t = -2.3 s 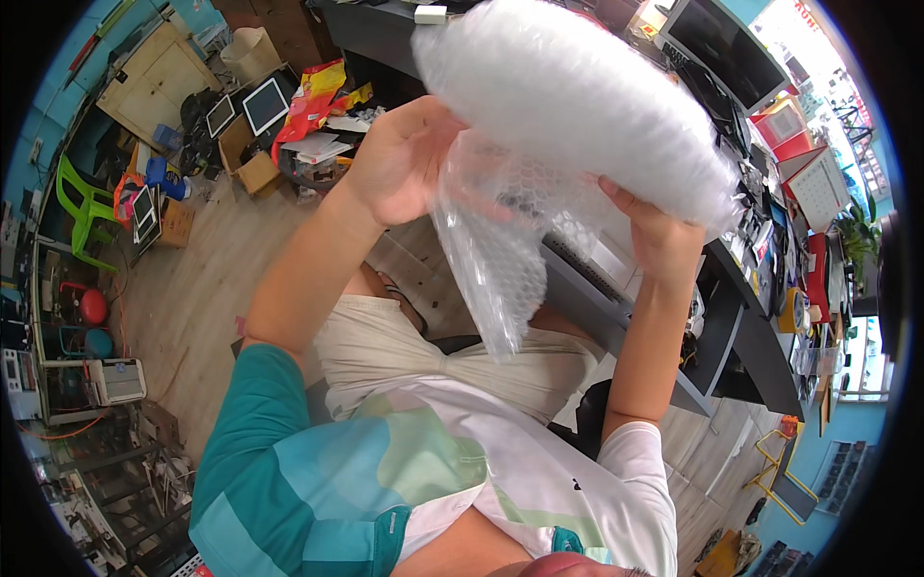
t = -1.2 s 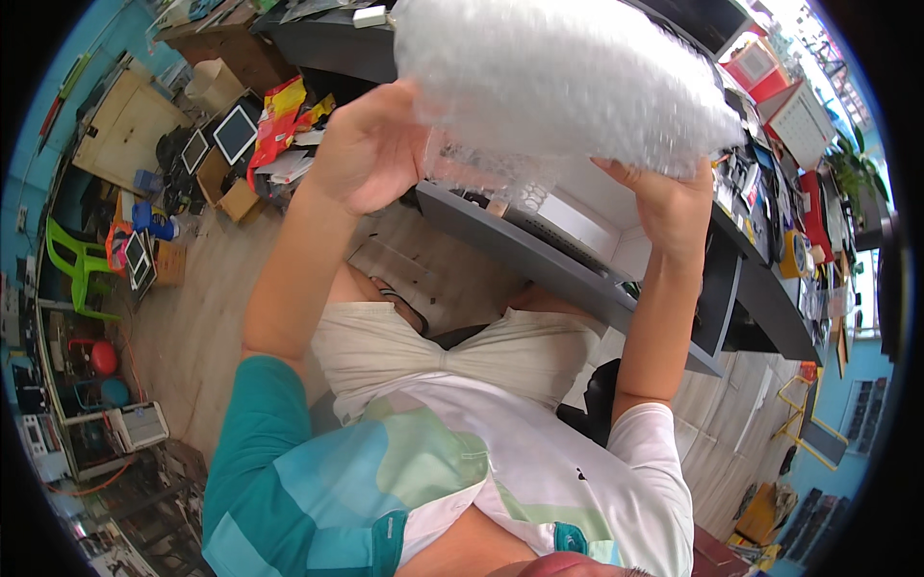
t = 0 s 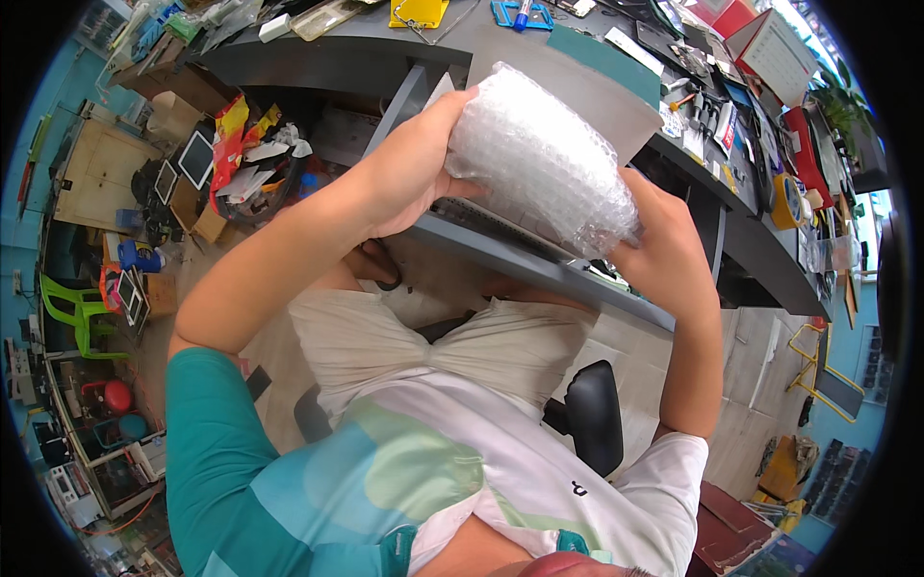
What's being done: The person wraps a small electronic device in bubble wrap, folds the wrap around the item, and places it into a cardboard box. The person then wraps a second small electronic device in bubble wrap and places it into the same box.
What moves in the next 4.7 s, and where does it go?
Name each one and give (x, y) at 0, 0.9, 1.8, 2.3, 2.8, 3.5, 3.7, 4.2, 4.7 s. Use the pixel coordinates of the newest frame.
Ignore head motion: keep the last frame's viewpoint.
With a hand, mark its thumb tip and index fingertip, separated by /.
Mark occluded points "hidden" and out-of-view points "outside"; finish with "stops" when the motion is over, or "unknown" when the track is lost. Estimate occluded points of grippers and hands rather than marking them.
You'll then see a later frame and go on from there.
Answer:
bubble-wrapped device: (543, 159) (521, 167) (526, 165) (514, 148) (537, 145) (543, 155) (531, 160) (541, 180) (543, 172)
white cardboard box: (570, 123) (570, 123) (570, 123) (534, 136) (556, 129) (556, 110) (553, 106) (565, 138) (557, 123)
left hand: (471, 90)/(517, 109) (470, 131)/(477, 90) (499, 184)/(515, 135) (481, 199)/(482, 169) (470, 214)/(468, 186) (479, 208)/(483, 176) (498, 225)/(517, 169) (516, 197)/(553, 157) (522, 194)/(527, 94)
right hand: (613, 239)/(604, 176) (590, 239)/(588, 194) (548, 212)/(562, 173) (557, 191)/(572, 154) (597, 199)/(593, 139) (597, 210)/(590, 154) (582, 223)/(572, 164) (562, 223)/(574, 175) (582, 195)/(579, 158)

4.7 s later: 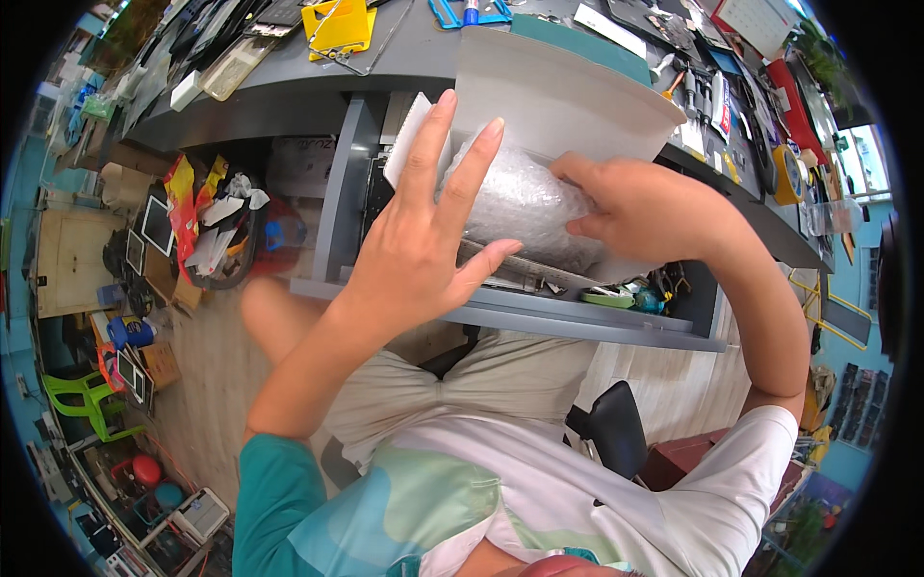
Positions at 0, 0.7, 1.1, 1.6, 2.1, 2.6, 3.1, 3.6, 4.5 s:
bubble-wrapped device: (528, 205) (511, 208) (536, 242) (533, 227) (521, 224) (530, 224) (534, 236) (517, 236) (497, 233)
white cardboard box: (549, 173) (540, 173) (543, 205) (547, 205) (541, 199) (550, 225) (542, 242) (539, 220) (533, 220)
left hand: (511, 246)/(502, 131) (510, 262)/(487, 133) (512, 260)/(508, 179) (513, 261)/(505, 171) (505, 264)/(503, 186) (452, 247)/(441, 176) (454, 271)/(430, 182) (454, 275)/(456, 178) (454, 272)/(464, 179)
right hand: (578, 228)/(567, 179) (508, 230)/(510, 163) (505, 212)/(514, 181) (533, 246)/(537, 185) (540, 257)/(536, 182) (562, 257)/(539, 171) (572, 258)/(559, 164) (548, 271)/(549, 204) (488, 248)/(504, 185)

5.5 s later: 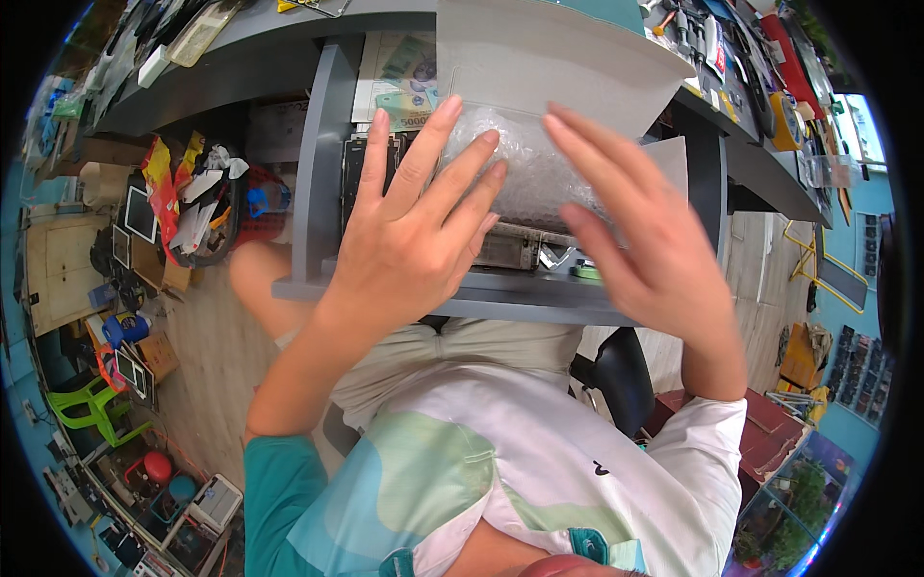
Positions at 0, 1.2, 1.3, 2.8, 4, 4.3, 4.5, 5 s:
bubble-wrapped device: (530, 173) (533, 171) (532, 161) (510, 158) (523, 142) (520, 148) (522, 157) (560, 150)
white cardboard box: (546, 151) (549, 140) (547, 133) (548, 144) (548, 135) (559, 138) stops
left hand: (475, 220)/(496, 177) (488, 229)/(504, 183) (482, 219)/(495, 168) (453, 201)/(452, 188) (459, 194)/(460, 185) (462, 193)/(491, 119) (462, 219)/(504, 121) (483, 212)/(520, 140)

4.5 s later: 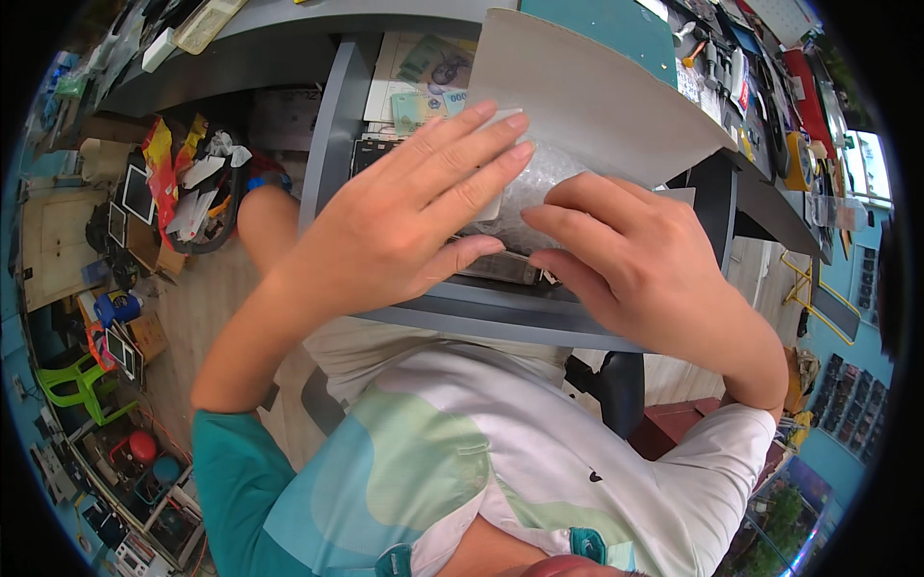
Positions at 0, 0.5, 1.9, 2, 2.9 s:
bubble-wrapped device: (541, 188) (576, 178) (569, 216) stops
white cardboard box: (570, 166) (573, 167) (565, 188) (562, 197) (563, 196)
left hand: (472, 241)/(527, 149) (493, 233)/(537, 165) (496, 253)/(532, 173) (498, 252)/(532, 176) (496, 256)/(517, 190)
right hand: (563, 267)/(542, 220) (571, 266)/(538, 204) (645, 209)/(690, 152) (635, 244)/(671, 184) (608, 255)/(670, 239)

